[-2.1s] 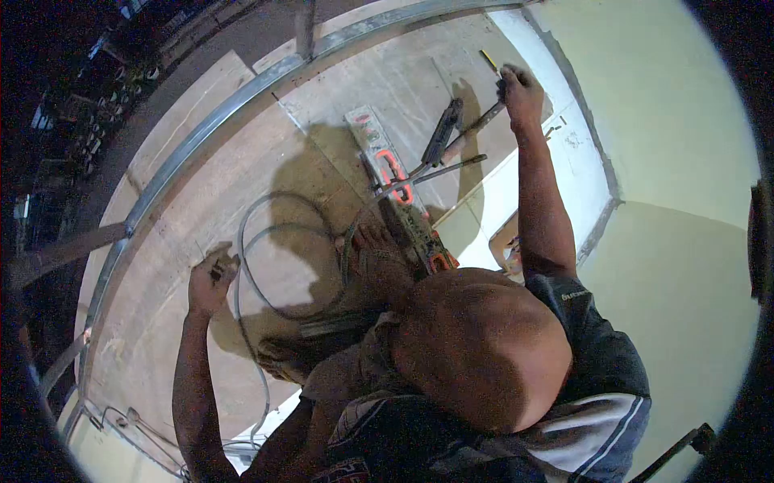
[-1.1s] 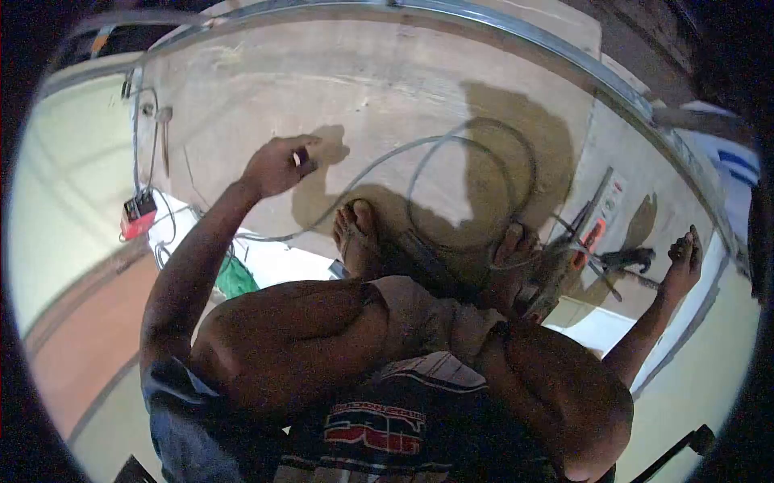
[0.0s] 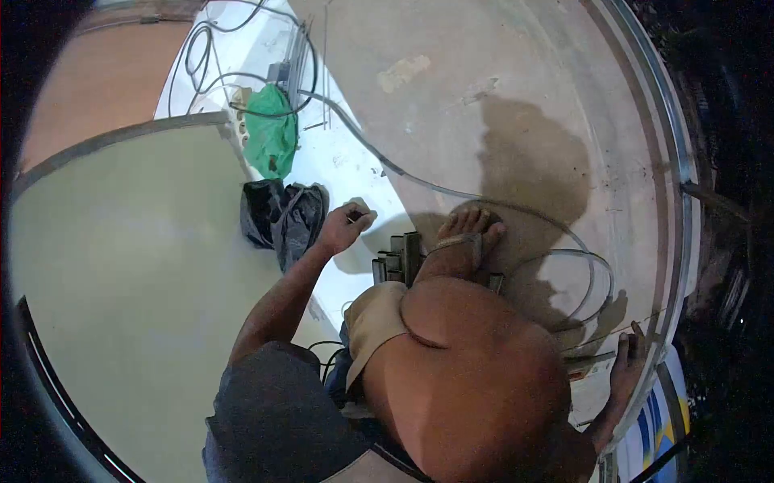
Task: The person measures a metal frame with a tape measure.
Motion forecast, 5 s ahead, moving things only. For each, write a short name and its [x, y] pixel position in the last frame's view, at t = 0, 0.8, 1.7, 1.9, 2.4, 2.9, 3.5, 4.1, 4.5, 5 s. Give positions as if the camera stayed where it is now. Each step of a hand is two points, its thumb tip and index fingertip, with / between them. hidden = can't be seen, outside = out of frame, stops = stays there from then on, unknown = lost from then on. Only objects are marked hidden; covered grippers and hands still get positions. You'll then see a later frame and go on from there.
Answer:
orange-red tape measure: [474, 426] [474, 426] hidden hidden [527, 431] [635, 321] [610, 168] [624, 109] [636, 104] [636, 108]
left hand: [370, 219]/[367, 219] [505, 194]/[500, 183] [574, 289]/[580, 288] [565, 262]/[572, 253] [582, 250]/[591, 236] [650, 360]/[660, 337] [629, 182]/[616, 173] [651, 133]/[639, 110] [669, 134]/[659, 116] [670, 137]/[661, 122]
right hand: [626, 336]/[632, 324] [570, 431]/[572, 428] [510, 375]/[500, 374] [556, 348]/[554, 347] [533, 436]/[531, 439] [649, 338]/[662, 311] [646, 372]/[646, 367] [654, 356]/[651, 349] [658, 361]/[658, 356] [658, 361]/[656, 357]

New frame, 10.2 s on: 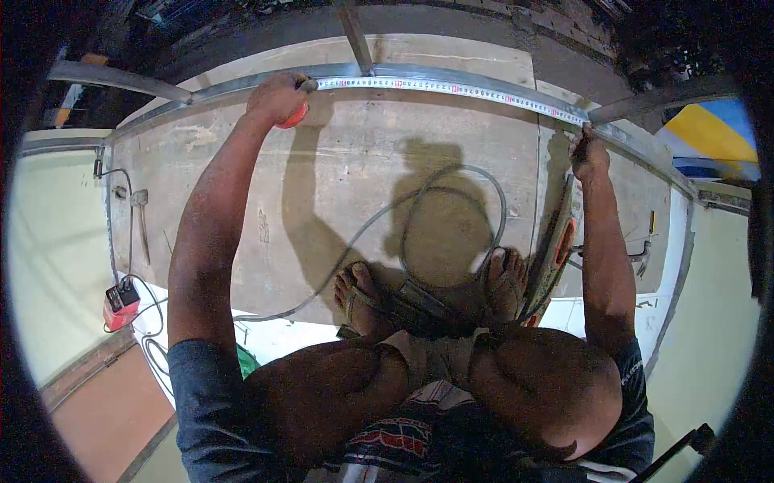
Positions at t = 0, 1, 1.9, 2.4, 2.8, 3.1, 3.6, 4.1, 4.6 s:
right hand: [586, 121]/[584, 127] [588, 125]/[583, 128] [559, 141]/[575, 117] [567, 138]/[587, 116] [540, 147]/[566, 113] [510, 146]/[532, 105] [543, 137]/[584, 114] [505, 149]/[528, 102] [475, 143]/[486, 95]

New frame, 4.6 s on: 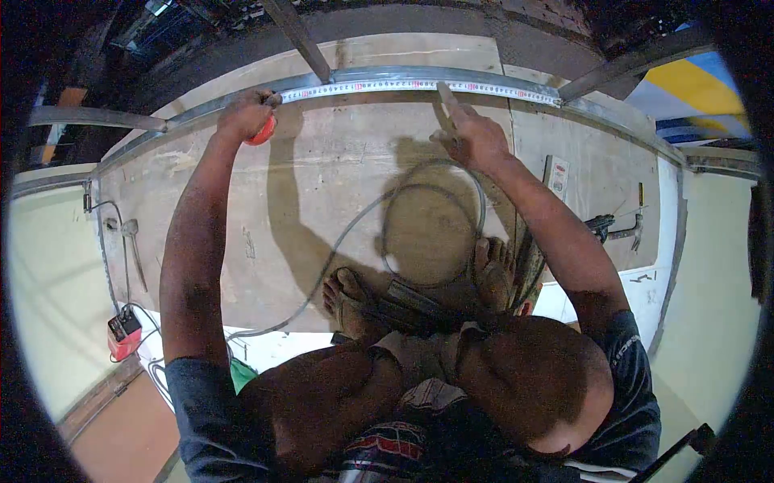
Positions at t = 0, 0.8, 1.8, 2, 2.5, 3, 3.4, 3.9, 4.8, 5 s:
right hand: [440, 135]/[445, 85] [412, 138]/[408, 93] [492, 126]/[522, 92] [491, 125]/[522, 90] [512, 122]/[549, 96] [523, 125]/[559, 104] [514, 124]/[552, 99] [484, 130]/[508, 89] [399, 142]/[395, 94] [429, 140]/[435, 99]

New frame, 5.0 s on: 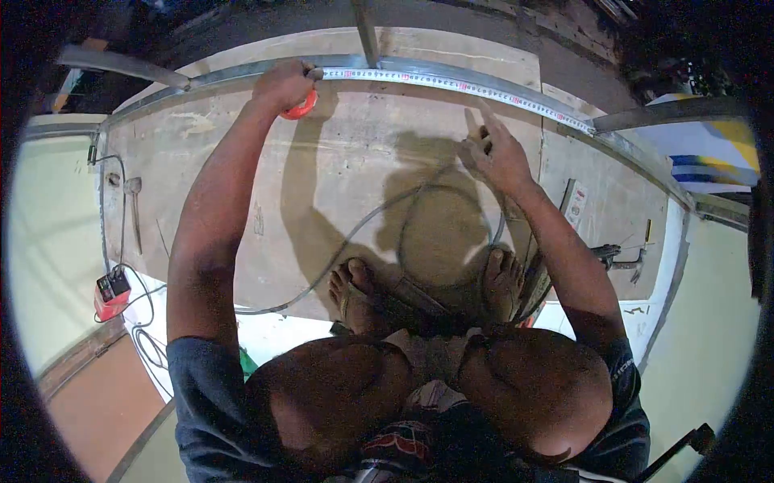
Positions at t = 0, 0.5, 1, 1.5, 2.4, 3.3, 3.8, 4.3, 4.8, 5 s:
right hand: [469, 146]/[481, 106] [567, 132]/[557, 137] [577, 121]/[563, 125] [575, 123]/[567, 125] [578, 123]/[562, 129] [576, 122]/[564, 130] [577, 122]/[565, 129] [578, 122]/[567, 133] [567, 125]/[564, 130] [564, 123]/[563, 128]

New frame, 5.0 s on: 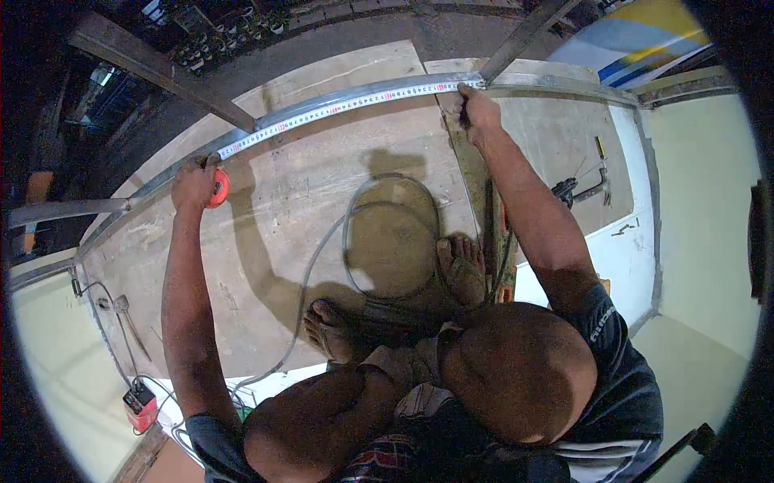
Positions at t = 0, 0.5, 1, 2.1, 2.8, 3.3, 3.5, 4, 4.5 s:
left hand: [216, 157]/[202, 163] [211, 174]/[207, 159] [218, 154]/[207, 161] [220, 158]/[203, 162] [219, 158]/[207, 159] [219, 158]/[206, 160] [219, 159]/[210, 161] [221, 156]/[211, 158] [228, 155]/[217, 158]
right hand: [457, 89]/[459, 94] [462, 84]/[457, 98] [431, 94]/[428, 104] [409, 94]/[412, 103] [449, 84]/[440, 96] [468, 81]/[463, 87] [471, 81]/[466, 87] [475, 85]/[468, 90] [489, 86]/[475, 92]

